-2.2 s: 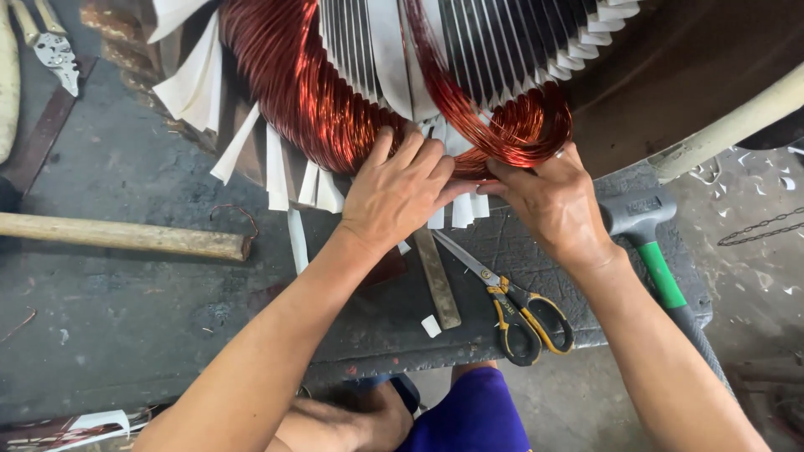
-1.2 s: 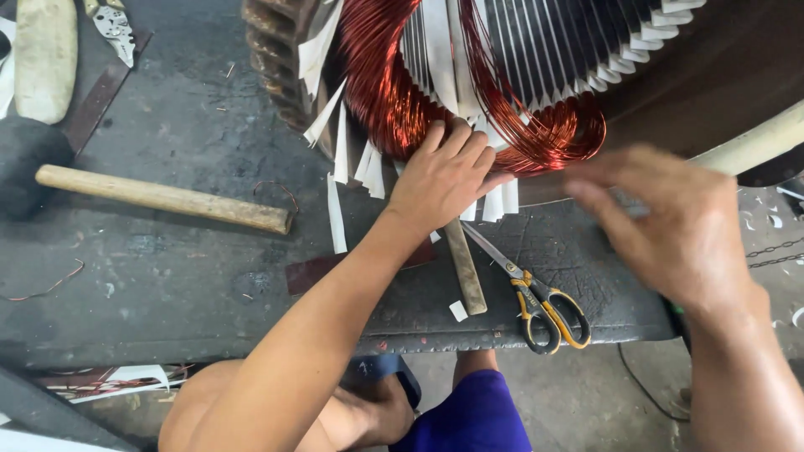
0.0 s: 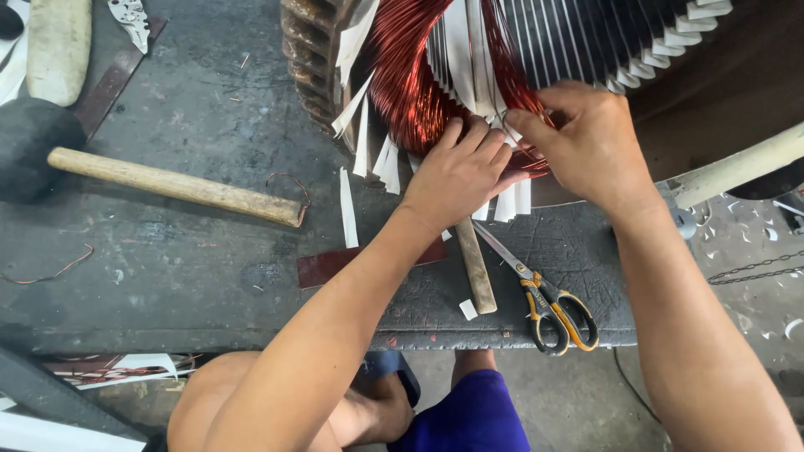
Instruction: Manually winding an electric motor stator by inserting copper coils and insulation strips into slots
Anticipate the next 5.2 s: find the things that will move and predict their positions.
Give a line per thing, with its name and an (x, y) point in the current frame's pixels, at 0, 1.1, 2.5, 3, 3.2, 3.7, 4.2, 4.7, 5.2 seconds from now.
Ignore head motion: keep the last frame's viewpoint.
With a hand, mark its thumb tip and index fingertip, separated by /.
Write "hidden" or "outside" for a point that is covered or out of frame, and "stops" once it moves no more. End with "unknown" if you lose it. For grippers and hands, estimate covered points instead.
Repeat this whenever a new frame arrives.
copper wire coil bundle: (528, 107) (602, 125) (559, 143) (623, 99) (612, 114) (589, 135) (582, 142) stops
left hand: (526, 179)/(498, 148) (527, 177)/(496, 153) (529, 178)/(497, 153) (527, 179)/(494, 152) (521, 178)/(496, 154) (497, 170)/(482, 148) (493, 174)/(489, 149) (489, 174)/(493, 150) (491, 177)/(497, 149)
right hand: (511, 115)/(524, 133) (704, 13)/(687, 4) (603, 73)/(588, 43) (505, 99)/(510, 87) (497, 133)/(500, 120) (490, 153)/(493, 140) (490, 153)/(485, 141) (490, 159)/(486, 135) (487, 161)/(484, 141)

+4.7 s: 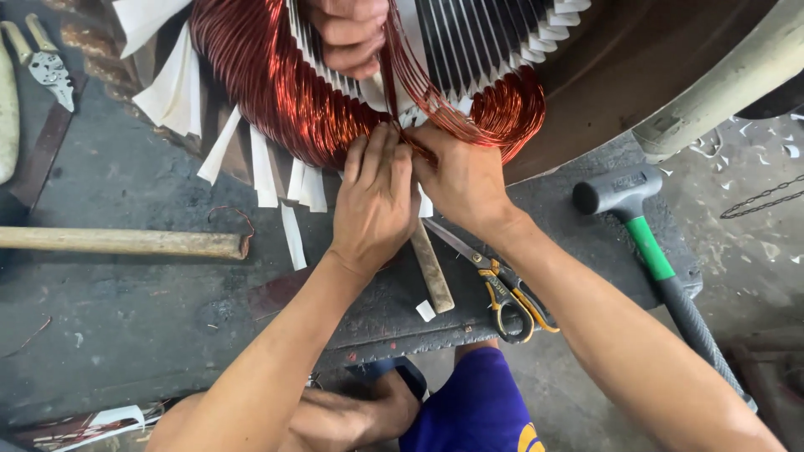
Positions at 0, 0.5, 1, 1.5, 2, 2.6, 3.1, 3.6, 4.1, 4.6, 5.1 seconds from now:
copper wire coil bundle: (500, 123) (506, 119) (504, 121) (507, 122) (509, 112) (505, 115) (507, 113) (503, 105) (503, 107) (496, 109) (490, 113)
left hand: (413, 174)/(409, 149) (417, 175)/(414, 147) (413, 171)/(407, 138) (412, 169)/(410, 139) (419, 173)/(417, 140) (419, 163)/(414, 140) (422, 164)/(416, 141) (441, 169)/(422, 152) (458, 169)/(432, 151) (456, 188)/(418, 150) (454, 163)/(429, 149)
right hand: (417, 155)/(408, 130) (414, 159)/(407, 137) (414, 160)/(405, 147) (415, 154)/(408, 143) (423, 172)/(426, 167) (430, 177)/(428, 146) (439, 169)/(434, 158) (463, 170)/(459, 151) (459, 163)/(464, 152) (469, 164)/(468, 148) (478, 154)/(492, 140)

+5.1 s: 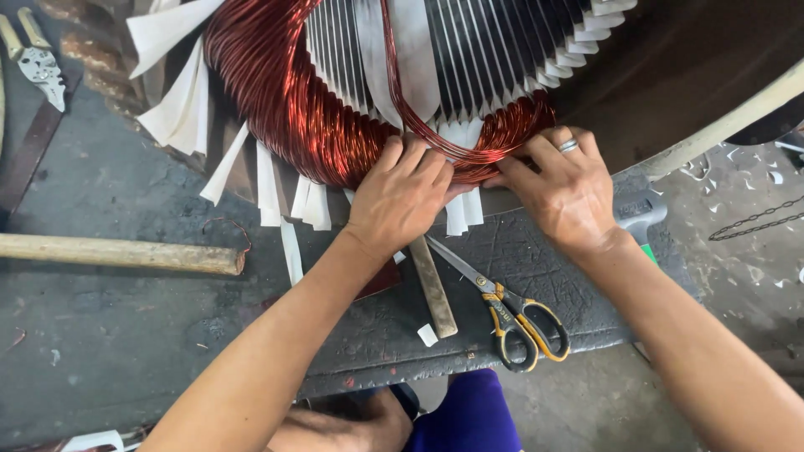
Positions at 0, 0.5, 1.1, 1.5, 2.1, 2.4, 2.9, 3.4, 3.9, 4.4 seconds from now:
copper wire coil bundle: (500, 141) (459, 175) (518, 131) stops
left hand: (460, 188)/(435, 172) (445, 197)/(426, 167) (439, 191)/(420, 164) (440, 195)/(414, 168) (435, 191)/(413, 168) (428, 191)/(407, 172) (431, 190)/(417, 160) (419, 187)/(416, 162) (433, 192)/(417, 160) (430, 190)/(419, 164)
right hand: (487, 181)/(501, 167) (456, 165)/(456, 150) (424, 160)/(430, 151) (426, 162)/(431, 157) (423, 158)/(423, 147) (424, 156)/(425, 147) (427, 162)/(426, 151) (422, 163)/(424, 155) (428, 162)/(426, 154) (427, 169)/(421, 163)

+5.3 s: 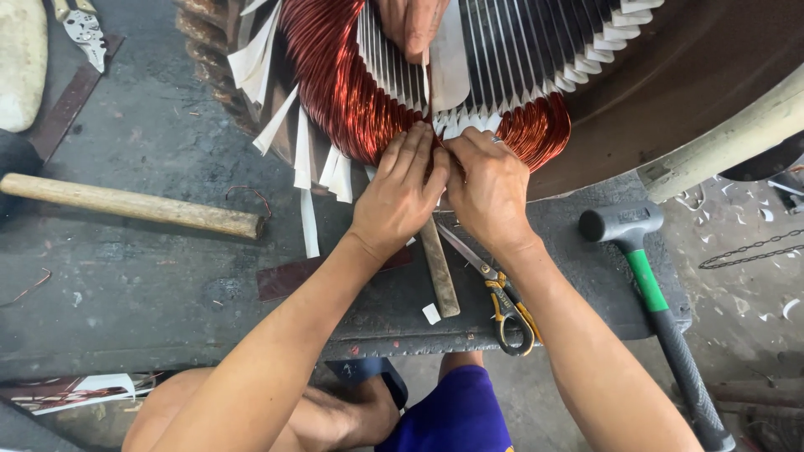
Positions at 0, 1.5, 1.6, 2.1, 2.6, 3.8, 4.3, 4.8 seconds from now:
right hand: (444, 155)/(443, 151) (448, 165)/(448, 165) (446, 166)/(446, 161) (454, 164)/(459, 177) (448, 169)/(456, 168) (469, 162)/(469, 177) stops

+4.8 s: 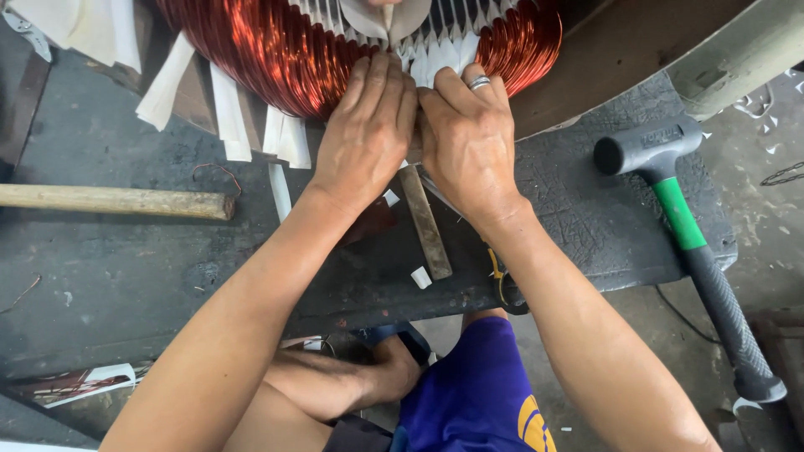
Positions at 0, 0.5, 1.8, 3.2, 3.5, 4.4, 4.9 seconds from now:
left hand: (400, 98)/(408, 75) (399, 100)/(406, 73) (397, 97)/(406, 74) (420, 94)/(418, 70) (408, 97)/(408, 84) stops

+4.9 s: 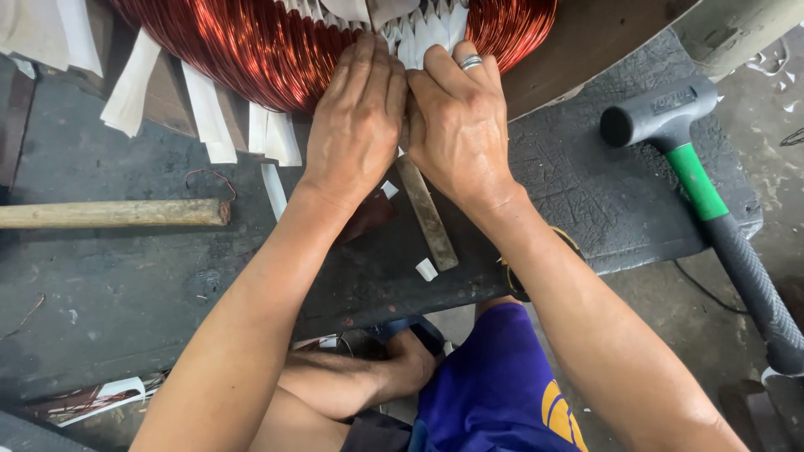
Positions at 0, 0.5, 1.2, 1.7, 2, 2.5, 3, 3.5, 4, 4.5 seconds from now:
copper wire coil bundle: (511, 28) (511, 37) (508, 51) (510, 51) (510, 53) (511, 50) (516, 30) (514, 23) (515, 12) (514, 11)

